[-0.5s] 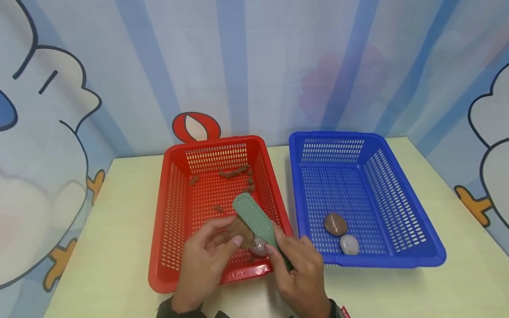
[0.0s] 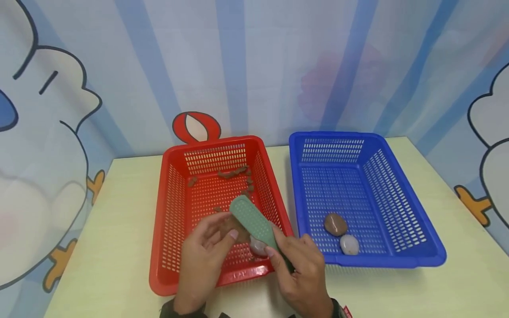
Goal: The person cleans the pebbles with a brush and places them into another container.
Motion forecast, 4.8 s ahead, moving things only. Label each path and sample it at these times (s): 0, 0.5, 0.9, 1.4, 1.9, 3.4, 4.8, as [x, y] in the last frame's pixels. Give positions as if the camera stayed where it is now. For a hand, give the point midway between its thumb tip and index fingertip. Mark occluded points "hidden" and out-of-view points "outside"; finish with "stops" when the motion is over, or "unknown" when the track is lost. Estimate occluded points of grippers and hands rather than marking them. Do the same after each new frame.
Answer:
green brush: [258, 226] [262, 222] [265, 220] [259, 224] [263, 223] [267, 217] [257, 228]
tan pebble: [237, 230] [246, 238] [238, 228] [244, 239] [239, 230] [246, 235] [235, 231]
left hand: [236, 219] [247, 225] [237, 216] [245, 228] [240, 220] [243, 218] [238, 216]

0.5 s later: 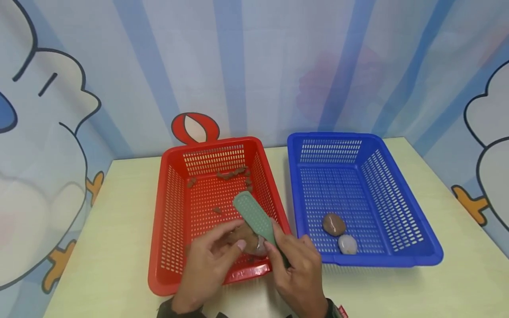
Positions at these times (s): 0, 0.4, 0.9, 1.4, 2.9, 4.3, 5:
tan pebble: [244, 238] [236, 228] [243, 239] [238, 230] [244, 235] [233, 232] [229, 231]
left hand: [246, 225] [236, 216] [243, 228] [239, 220] [242, 218] [236, 217] [227, 218]

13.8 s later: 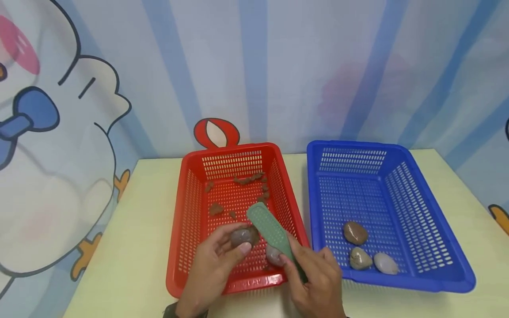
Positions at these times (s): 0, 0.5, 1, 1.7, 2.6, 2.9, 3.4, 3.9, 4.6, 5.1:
green brush: [275, 234] [276, 236] [273, 238] [282, 233] [275, 240] [273, 242] [264, 247] [265, 245] [261, 248] [260, 249]
dark gray-brown pebble: [244, 237] [244, 241] [243, 242] [246, 246] [242, 243] [240, 241] [240, 245] [241, 243] [243, 251] [243, 251]
left hand: [248, 228] [249, 231] [248, 234] [250, 235] [242, 233] [236, 222] [241, 224] [242, 227] [248, 234] [245, 229]
right hand: [283, 239] [283, 241] [281, 242] [288, 241] [285, 246] [281, 247] [274, 249] [275, 247] [271, 250] [273, 251]

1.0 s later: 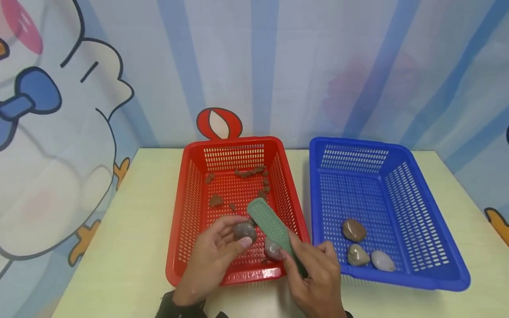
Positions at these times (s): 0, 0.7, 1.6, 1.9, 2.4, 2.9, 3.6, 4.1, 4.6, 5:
green brush: [275, 230] [284, 225] [277, 231] [275, 234] [266, 238] [267, 236] [263, 239] [262, 240] [263, 238] [264, 235]
dark gray-brown pebble: [244, 233] [246, 237] [243, 234] [241, 232] [241, 235] [241, 234] [244, 242] [243, 242] [246, 245] [246, 241]
left hand: [250, 225] [252, 226] [243, 224] [238, 213] [243, 215] [244, 218] [249, 225] [247, 220] [251, 225] [251, 225]
right hand: [283, 234] [290, 234] [287, 238] [284, 238] [275, 241] [277, 239] [273, 242] [275, 242] [273, 239] [274, 238]

